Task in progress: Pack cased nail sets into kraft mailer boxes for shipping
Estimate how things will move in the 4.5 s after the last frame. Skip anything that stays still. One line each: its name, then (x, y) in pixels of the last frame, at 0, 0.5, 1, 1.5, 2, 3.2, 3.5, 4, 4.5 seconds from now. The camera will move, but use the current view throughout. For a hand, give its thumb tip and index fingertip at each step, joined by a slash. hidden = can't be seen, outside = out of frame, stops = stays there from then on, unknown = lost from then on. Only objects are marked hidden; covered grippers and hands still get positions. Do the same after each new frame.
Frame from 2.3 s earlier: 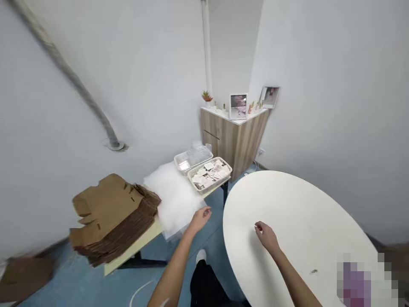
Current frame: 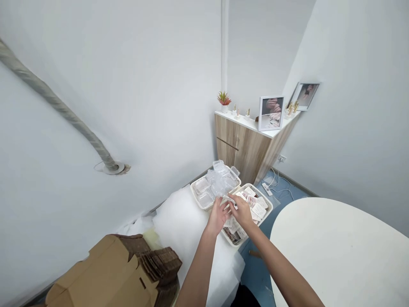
clear plastic hinged case: (228, 202) (298, 272) outside outside outside (220, 246) (250, 237) (325, 258) outside
white card of press-on nails: hidden hidden hidden hidden hidden (246, 230) (270, 247) (370, 295) outside
left hand: (219, 197)/(226, 196) (281, 250)/(289, 246) outside (371, 306)/outside (350, 302)/outside (214, 233)/(215, 228) (244, 228)/(242, 221) (308, 249)/(296, 229) (379, 293)/(365, 267)
right hand: (231, 202)/(227, 196) (287, 279)/(291, 249) outside outside (389, 304)/outside (243, 221)/(245, 223) (261, 236)/(259, 239) (316, 271)/(311, 271) outside/(393, 302)

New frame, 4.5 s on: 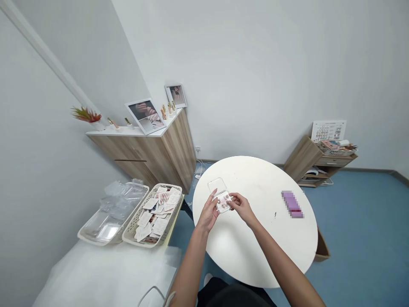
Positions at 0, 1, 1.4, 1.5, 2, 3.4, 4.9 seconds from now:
clear plastic hinged case: (221, 198) (229, 209) (233, 210) (232, 210) (222, 203) (224, 200) (224, 200)
white card of press-on nails: (223, 201) (229, 209) (233, 210) (232, 210) (222, 203) (224, 200) (224, 200)
white foam wrapping sheet: (105, 277) (105, 277) (105, 277) (105, 277) (105, 277) (101, 301) (254, 222)
left hand: (218, 198)/(217, 189) (229, 204)/(230, 202) (230, 211)/(233, 207) (228, 212)/(231, 209) (206, 219)/(209, 210) outside/(130, 294) (245, 224)/(250, 212)
right hand: (228, 201)/(228, 197) (239, 216)/(231, 208) (239, 210)/(235, 205) (237, 211)/(233, 208) (228, 203)/(223, 200) (142, 285)/(132, 293) (268, 243)/(264, 246)

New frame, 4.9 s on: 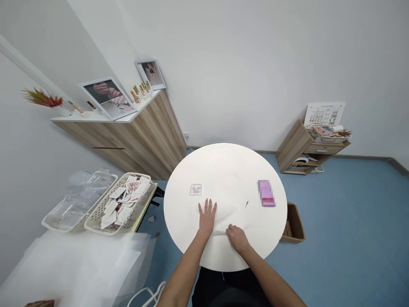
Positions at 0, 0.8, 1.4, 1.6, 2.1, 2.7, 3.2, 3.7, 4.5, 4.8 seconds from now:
clear plastic hinged case: (196, 189) (196, 189) (196, 189) (196, 189) (195, 190) (224, 212) (228, 217) stops
white card of press-on nails: (196, 189) (196, 189) (196, 189) (196, 189) (195, 190) (223, 212) (228, 217) stops
white foam wrapping sheet: (220, 213) (220, 205) (222, 199) (222, 196) (220, 195) (224, 199) (228, 201) (230, 201) (227, 201) (227, 199)
left hand: (209, 215)/(217, 203) (218, 234)/(221, 216) (217, 230)/(220, 214) (215, 228)/(219, 213) (199, 193)/(191, 184) (227, 217)/(219, 204) (226, 226)/(224, 210) (220, 231)/(226, 217) (216, 221)/(218, 224) (219, 224)/(223, 218)
right hand: (232, 234)/(228, 236) (225, 226)/(230, 207) (220, 207)/(224, 196) (218, 205)/(222, 195) (225, 213)/(225, 203) (233, 222)/(230, 209) (238, 233)/(232, 214) (240, 234)/(239, 217) (241, 222)/(238, 221) (240, 219)/(238, 219)

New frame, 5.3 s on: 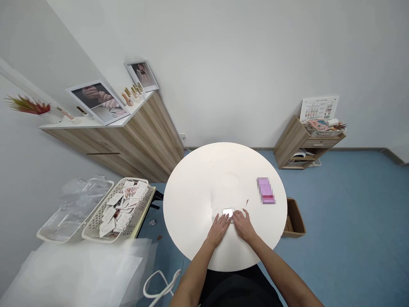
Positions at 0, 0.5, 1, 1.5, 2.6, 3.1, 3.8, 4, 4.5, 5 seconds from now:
clear plastic hinged case: (228, 213) (228, 212) (223, 210) (223, 209) (221, 195) (223, 195) (217, 196) (217, 197) (219, 193) (220, 192)
white foam wrapping sheet: (227, 197) (225, 196) (223, 199) (222, 202) (220, 194) (222, 194) (215, 195) (214, 195) (219, 191) (220, 191)
left hand: (224, 225)/(232, 218) (222, 222)/(229, 211) (220, 212)/(223, 206) (218, 208)/(220, 203) (215, 200)/(219, 191) (221, 213)/(225, 199) (215, 212)/(218, 202) (209, 207)/(207, 206) (219, 200)/(221, 198) (217, 207)/(224, 198)
right hand: (238, 222)/(231, 216) (235, 220)/(229, 212) (232, 211)/(226, 208) (228, 207)/(226, 204) (227, 197)/(225, 193) (233, 197)/(241, 194) (227, 208)/(222, 198) (227, 210)/(221, 199) (227, 209)/(220, 199) (229, 205)/(221, 197)

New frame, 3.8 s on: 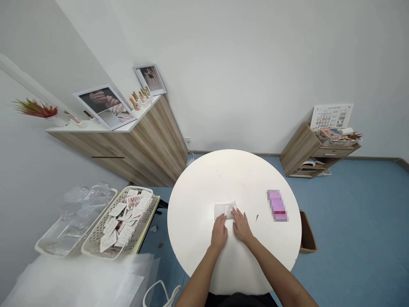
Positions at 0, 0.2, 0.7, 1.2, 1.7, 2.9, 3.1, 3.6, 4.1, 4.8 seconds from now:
clear plastic hinged case: (228, 211) (227, 212) (229, 208) (230, 207) (230, 210) (228, 203) (230, 202) (233, 206) stops
white foam wrapping sheet: (226, 211) (225, 211) (229, 207) (229, 206) (229, 208) (228, 203) (230, 201) (234, 201) stops
left hand: (224, 228)/(227, 216) (217, 222)/(215, 220) (229, 215)/(231, 213) (226, 222)/(233, 212) (226, 217)/(232, 207) (221, 217)/(226, 207) (206, 230)/(210, 220) outside outside outside
right hand: (237, 224)/(230, 211) (236, 226)/(230, 212) (237, 225)/(229, 213) (239, 221)/(230, 211) (238, 216)/(231, 212) (236, 212)/(230, 204) (226, 216)/(219, 208) (157, 304)/(145, 303) outside outside

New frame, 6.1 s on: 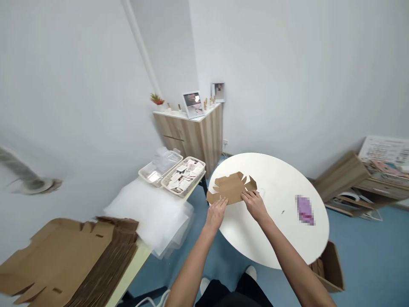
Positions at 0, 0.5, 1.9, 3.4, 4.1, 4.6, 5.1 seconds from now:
kraft mailer box blank: (231, 189) (245, 204) stops
left hand: (221, 207)/(229, 199) (236, 218)/(243, 217) (244, 226)/(251, 214) (242, 227)/(251, 216) (246, 216)/(253, 197) stops
right hand: (248, 198)/(239, 196) (260, 221)/(253, 219) (264, 206)/(262, 207) (259, 205)/(254, 203) (259, 212)/(254, 208) (270, 213)/(267, 210) (260, 210)/(257, 214)

